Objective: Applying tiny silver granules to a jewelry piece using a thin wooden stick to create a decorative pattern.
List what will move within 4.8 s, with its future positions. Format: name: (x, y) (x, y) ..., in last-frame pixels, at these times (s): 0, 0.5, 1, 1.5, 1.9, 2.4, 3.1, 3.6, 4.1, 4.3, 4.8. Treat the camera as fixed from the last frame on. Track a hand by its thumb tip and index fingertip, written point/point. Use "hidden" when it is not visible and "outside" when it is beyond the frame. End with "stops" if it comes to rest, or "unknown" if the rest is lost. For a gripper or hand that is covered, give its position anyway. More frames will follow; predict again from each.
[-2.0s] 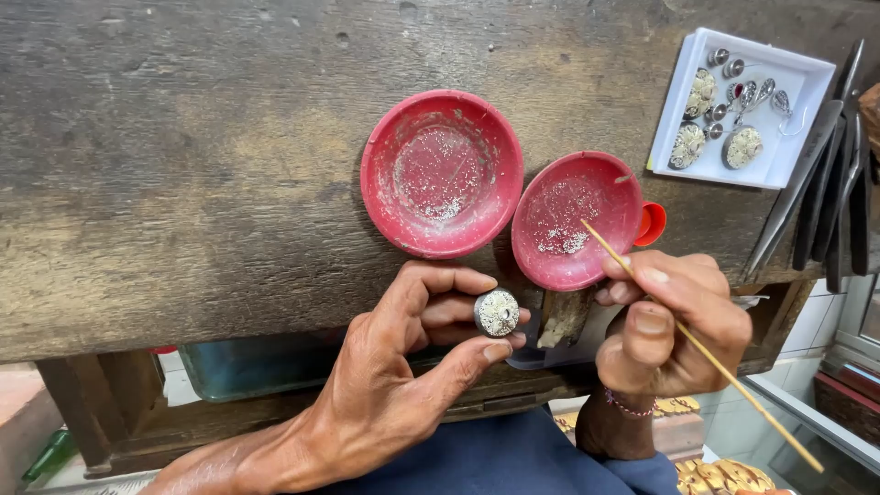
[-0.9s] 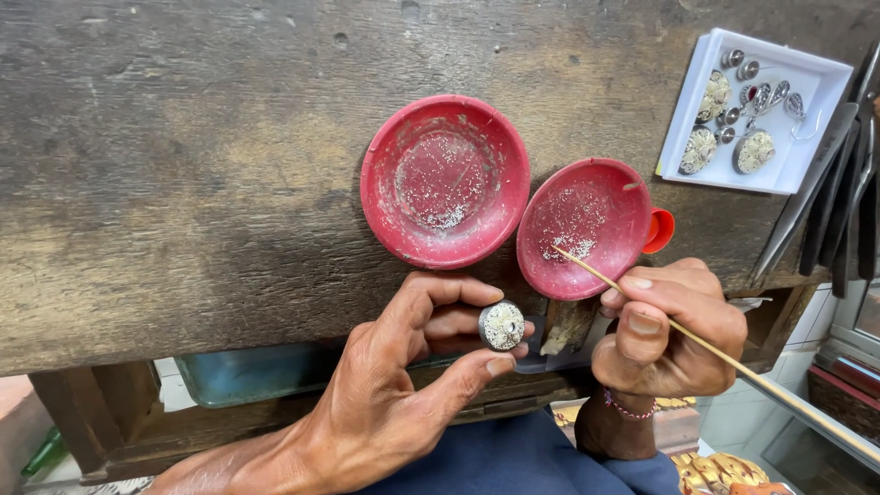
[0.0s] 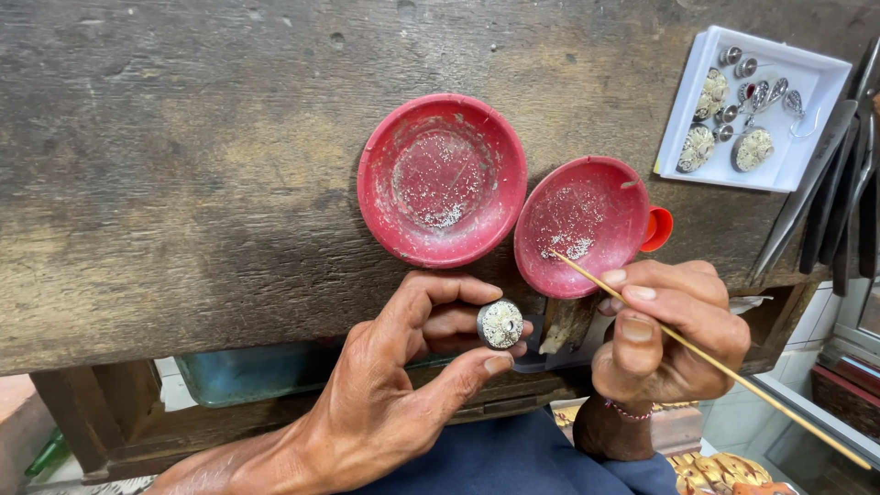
thin wooden stick: (712, 360) (706, 359) (705, 358) (707, 355) (710, 354) (737, 350) (744, 345) stops
right hand: (641, 313)/(645, 303) (632, 311)/(635, 301) (632, 309)/(634, 298) (638, 306)/(640, 296) (644, 305)/(646, 294) (671, 295)/(673, 289) (681, 294)/(677, 286) (688, 287)/(687, 281) stops

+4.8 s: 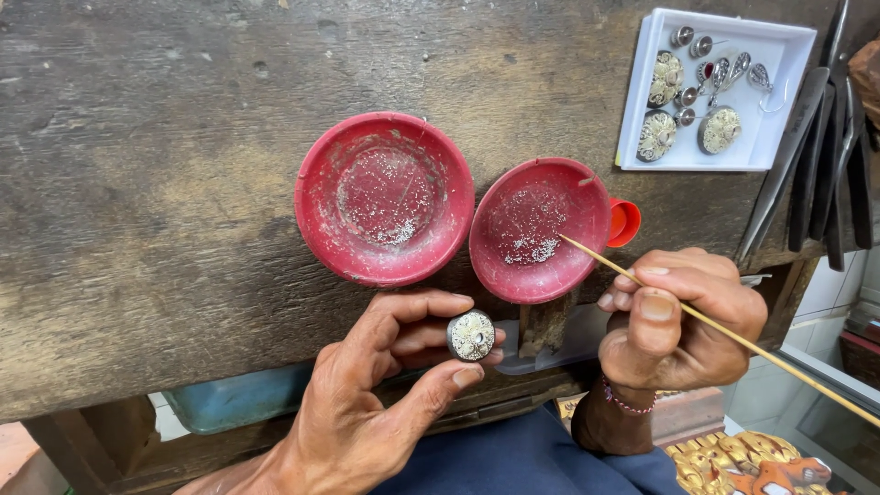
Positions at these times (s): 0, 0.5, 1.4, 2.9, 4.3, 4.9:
thin wooden stick: (723, 330) (726, 335) (673, 416) (661, 404) stops
right hand: (658, 283)/(658, 279) (656, 286)/(656, 280) (606, 384)/(600, 360) (592, 377)/(581, 351) (588, 377)/(580, 354) (604, 379)/(585, 354)

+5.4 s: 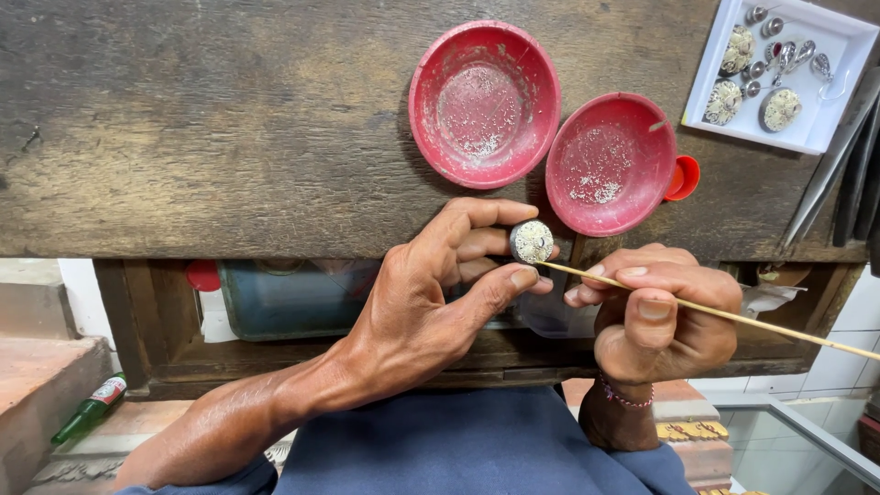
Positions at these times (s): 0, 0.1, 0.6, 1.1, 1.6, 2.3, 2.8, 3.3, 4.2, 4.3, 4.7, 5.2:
thin wooden stick: (718, 312) (717, 312) (717, 309) (715, 306) (715, 308) (718, 311) (714, 313) (770, 309) (758, 288) (759, 287) (758, 286) (768, 289)
right hand: (659, 287)/(635, 278) (660, 286)/(636, 277) (662, 287)/(636, 277) (663, 284)/(636, 277) (666, 286)/(639, 277) (667, 292)/(639, 281) (661, 291)/(634, 281) (723, 272)/(699, 263) (700, 242)/(690, 240) (701, 237)/(691, 238) (696, 235)/(686, 237) (718, 252)/(694, 249)

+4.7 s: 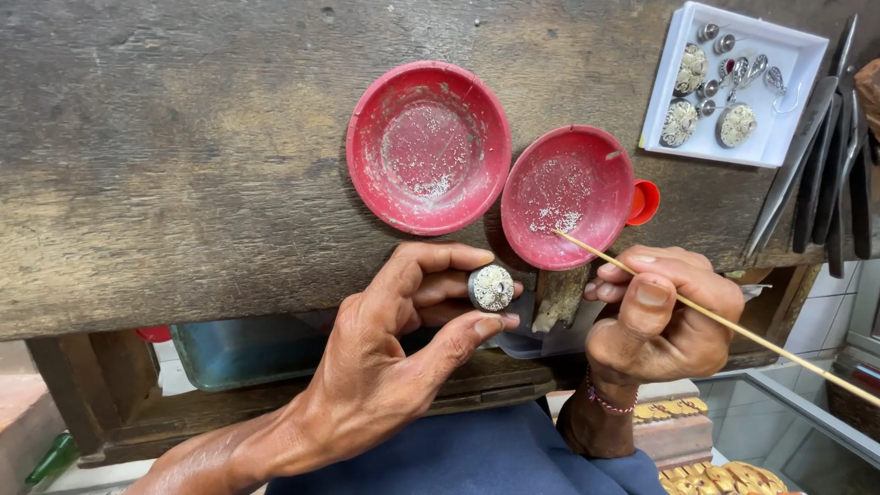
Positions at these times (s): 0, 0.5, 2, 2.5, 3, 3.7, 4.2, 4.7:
thin wooden stick: (720, 320) (729, 328) (681, 352) stops
right hand: (657, 270)/(649, 267) (679, 294)/(657, 281) (623, 333)/(610, 314) (626, 336)/(611, 317) (629, 334)/(609, 315) (628, 332)/(611, 315) (632, 336)/(614, 317) (634, 339)/(614, 318)

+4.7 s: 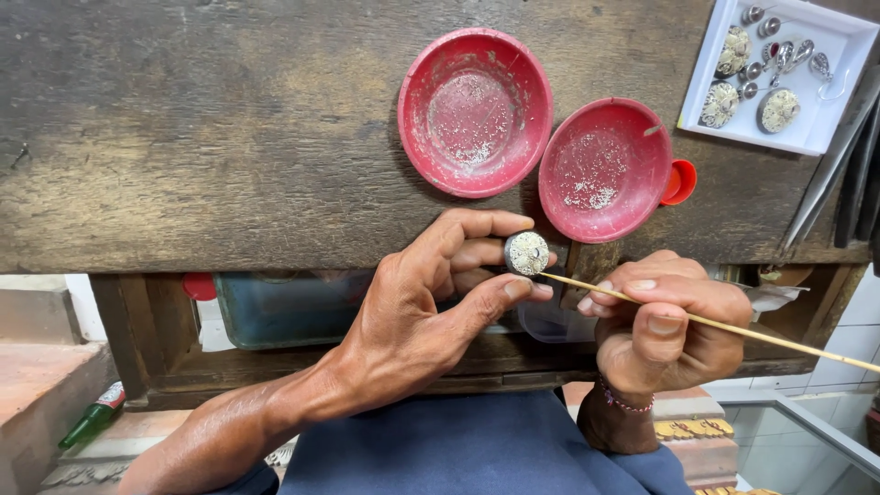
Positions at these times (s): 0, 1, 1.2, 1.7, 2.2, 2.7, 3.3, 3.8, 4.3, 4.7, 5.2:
thin wooden stick: (716, 325) (725, 339) (772, 351) (822, 304) (816, 301) (835, 312) (721, 360) (707, 358) (703, 356) (703, 357) (710, 363)
right hand: (666, 303)/(645, 289) (673, 310)/(657, 288) (715, 315)/(698, 293) (767, 244)/(754, 229) (761, 235)/(747, 225) (783, 256)/(770, 243) (663, 323)/(663, 306) (642, 322)/(639, 309) stops

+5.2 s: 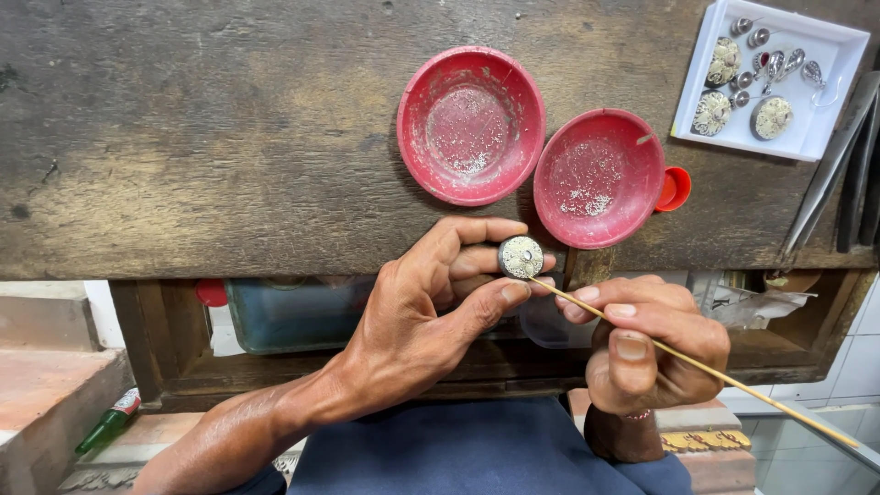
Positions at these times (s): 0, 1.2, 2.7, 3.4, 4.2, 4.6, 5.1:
thin wooden stick: (701, 367) (690, 366) (766, 275) (754, 270) stops
right hand: (634, 326)/(628, 316) (632, 329)/(628, 318) (707, 236)/(695, 238) (700, 232)/(691, 235) (691, 231)/(686, 234) (700, 235)/(692, 237) (700, 236)/(691, 238)

